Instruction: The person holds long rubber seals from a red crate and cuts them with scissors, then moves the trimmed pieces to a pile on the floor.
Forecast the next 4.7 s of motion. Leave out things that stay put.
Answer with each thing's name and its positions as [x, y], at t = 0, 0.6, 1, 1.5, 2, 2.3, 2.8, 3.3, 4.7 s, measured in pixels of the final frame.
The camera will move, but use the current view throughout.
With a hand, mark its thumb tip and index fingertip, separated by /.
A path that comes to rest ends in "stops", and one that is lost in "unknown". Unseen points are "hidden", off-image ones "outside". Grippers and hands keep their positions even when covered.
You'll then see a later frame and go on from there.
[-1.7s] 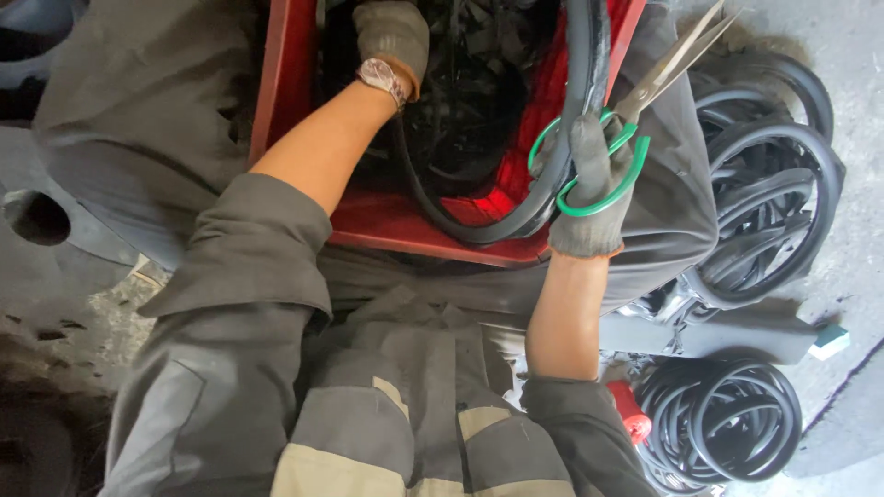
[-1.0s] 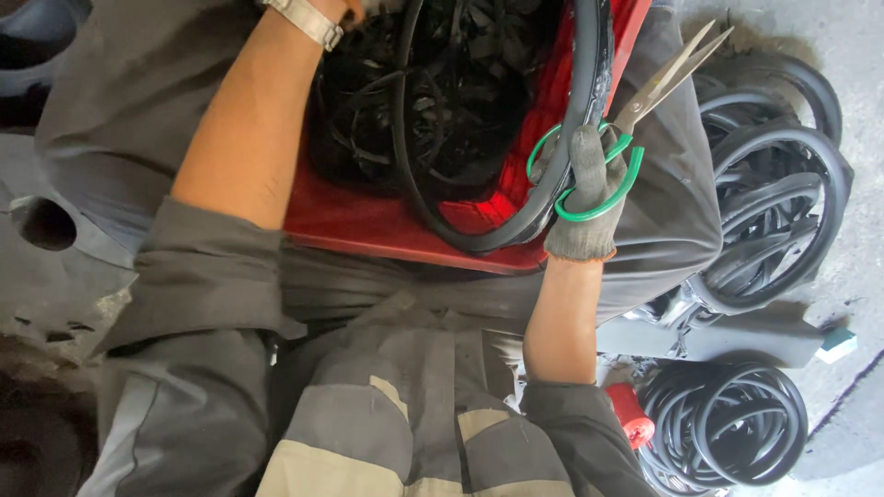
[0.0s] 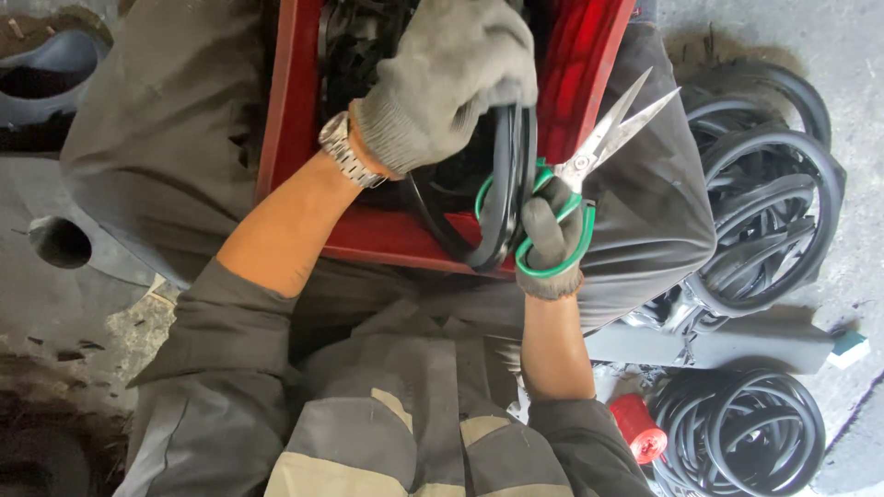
green-handled scissors: [577, 168] [603, 167] [592, 142] [546, 167] [592, 161] [644, 135] [564, 152] [531, 142] [661, 79]
black rubber seal loop: [515, 138] [558, 127] [537, 130] [486, 173] [552, 134] [590, 137] [516, 136] [494, 119] [590, 138]
left hand: [521, 79]/[513, 96] [430, 39]/[420, 43] [492, 191]/[487, 155] [481, 149]/[483, 151] [455, 294]/[470, 296] [392, 220]/[376, 211] [491, 227]/[509, 163] [483, 213]/[468, 196] [387, 200]/[375, 203]
right hand: [531, 210]/[509, 190] [561, 186]/[548, 166] [547, 167]/[532, 144] [505, 199]/[490, 167] [568, 174]/[555, 174] [620, 146]/[599, 133] [522, 181]/[518, 135] [509, 168]/[485, 150] [674, 55]/[641, 57]

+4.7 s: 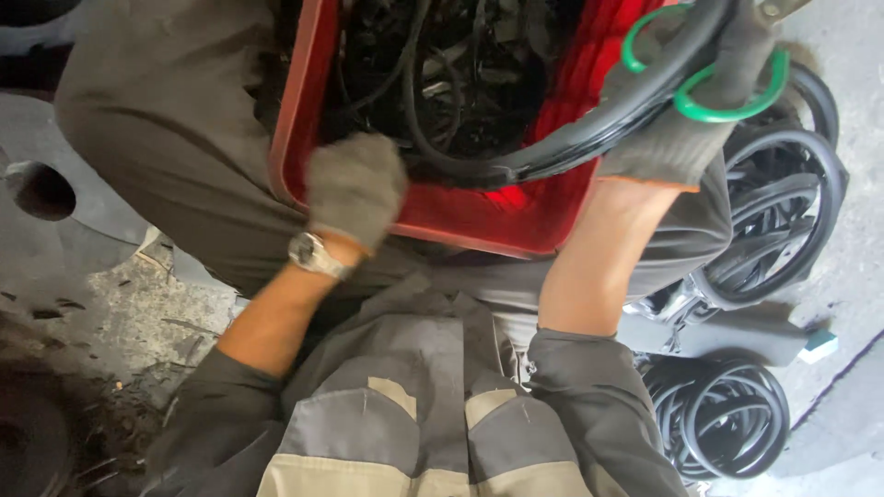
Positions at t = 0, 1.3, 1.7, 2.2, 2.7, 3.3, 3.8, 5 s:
green-handled scissors: [739, 34] [790, 82] [811, 63] [779, 37] [707, 114] [771, 92] [728, 61] [579, 132]
black rubber seal loop: [635, 104] [683, 122] [682, 118] [646, 103] [641, 110] [673, 152] [659, 106] [526, 93]
left hand: [392, 160]/[378, 163] [487, 194]/[494, 189] [379, 129]/[380, 118] [467, 146]/[469, 114] [517, 211]/[529, 202] [383, 167]/[367, 128] [500, 97]/[523, 70] [497, 4]/[522, 15]
right hand: [764, 3]/[717, 2] [691, 123]/[616, 123] [796, 52]/[706, 58] [743, 63]/[653, 75] [698, 123]/[622, 120] [847, 59]/[752, 26] [791, 40]/outside [525, 173]/[533, 158]

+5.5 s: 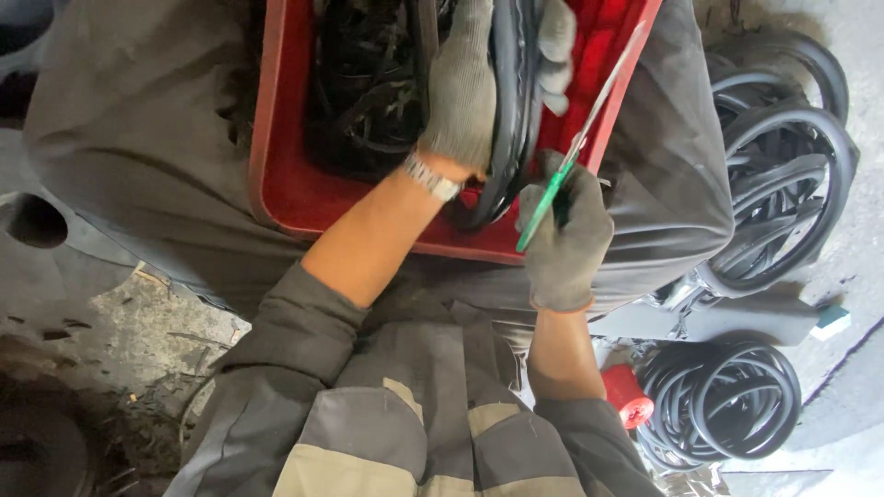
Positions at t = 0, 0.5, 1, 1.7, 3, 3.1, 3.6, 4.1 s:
green-handled scissors: [577, 145] [528, 185] [530, 180] [529, 189] [528, 167] [531, 162] [538, 135] [547, 99]
left hand: outside/[529, 17] outside/[540, 33] outside/[541, 35] outside/[544, 34] [501, 12]/[549, 49] [500, 13]/[549, 55] [492, 5]/[542, 64] [496, 28]/[545, 51]
right hand: [535, 191]/[551, 165] [514, 220]/[532, 206] [521, 216]/[539, 201] [519, 224]/[539, 211] [510, 204]/[535, 198] [514, 202]/[538, 197] [522, 177]/[550, 182] [541, 143]/[574, 160]

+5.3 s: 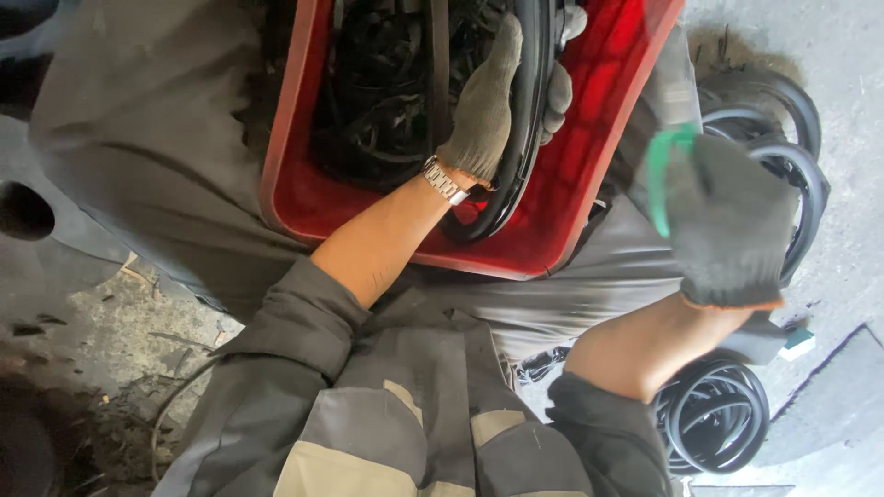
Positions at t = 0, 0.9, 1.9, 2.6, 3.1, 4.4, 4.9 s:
green-handled scissors: [666, 145] [579, 191] [528, 212] [526, 206] [523, 204] [527, 175] [531, 199]
black rubber seal loop: [532, 97] [557, 101] [528, 98] [529, 108] [527, 103] [531, 94] [530, 103]
left hand: [507, 25]/[577, 40] outside/[555, 12] [514, 1]/[560, 43] [514, 20]/[550, 54] [512, 18]/[544, 50] [507, 31]/[538, 59] [516, 19]/[547, 51]
right hand: [675, 141]/[674, 149] [524, 230]/[539, 208] [515, 243]/[535, 227] [511, 233]/[536, 219] [508, 233]/[534, 218] [505, 205]/[538, 196] [511, 228]/[538, 212]

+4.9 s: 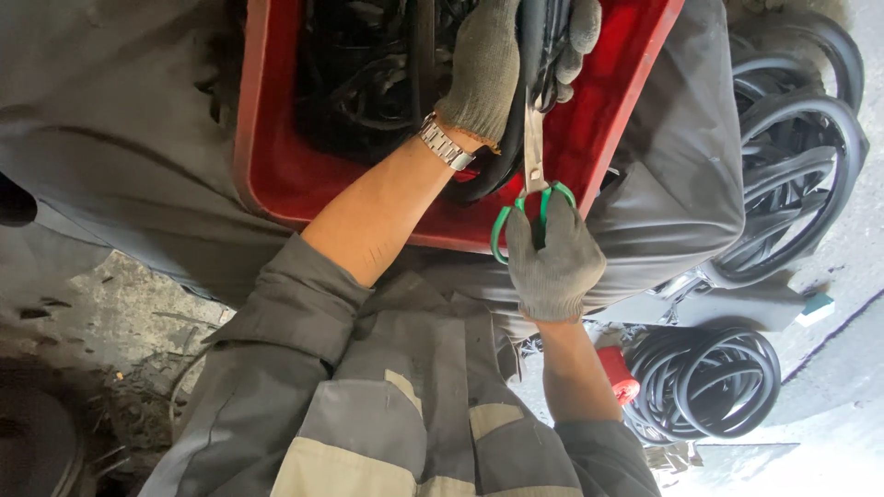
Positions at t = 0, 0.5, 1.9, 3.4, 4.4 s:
green-handled scissors: [536, 175] [537, 164] [537, 153] [539, 134] [590, 139]
left hand: outside/[549, 8] outside/[572, 35] outside/[554, 21] outside/[562, 30] outside/[568, 36]
right hand: [515, 207]/[543, 189] [517, 197]/[549, 185] [516, 188]/[546, 176] [516, 173]/[550, 163] [587, 172]/[559, 163]

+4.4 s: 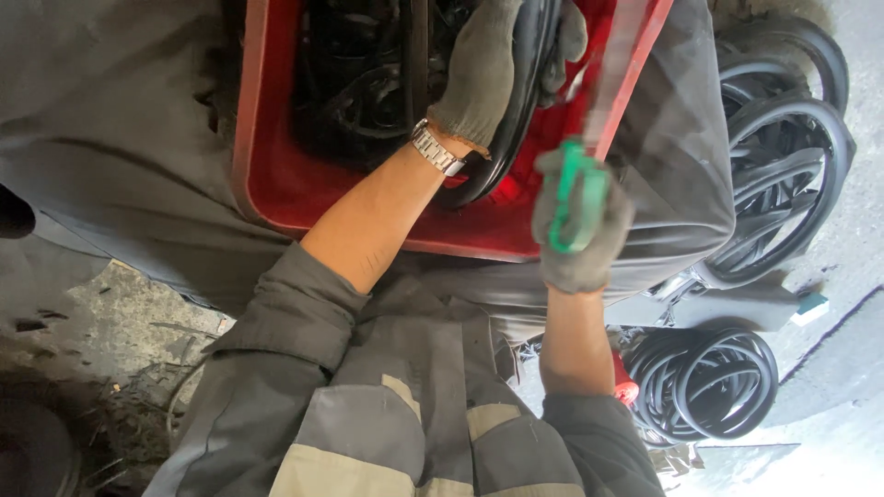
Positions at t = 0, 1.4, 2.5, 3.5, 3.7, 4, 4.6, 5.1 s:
green-handled scissors: [587, 138] [511, 177] [516, 161] [520, 154] [526, 156] [588, 154] [565, 124] [539, 144]
black rubber seal loop: [530, 83] [507, 78] [499, 82] [500, 94] [504, 91] [508, 89] [543, 94] [501, 90]
left hand: outside/[565, 35] outside/[512, 23] [467, 6]/[507, 28] [491, 9]/[526, 37] [482, 5]/[520, 39] outside/[521, 23] [507, 14]/[512, 24] outside
right hand: [584, 170]/[556, 162] [489, 206]/[519, 200] [496, 197]/[529, 180] [506, 190]/[535, 174] [523, 192]/[528, 195] [601, 179]/[549, 189] [522, 173]/[537, 148] [521, 187]/[536, 165]

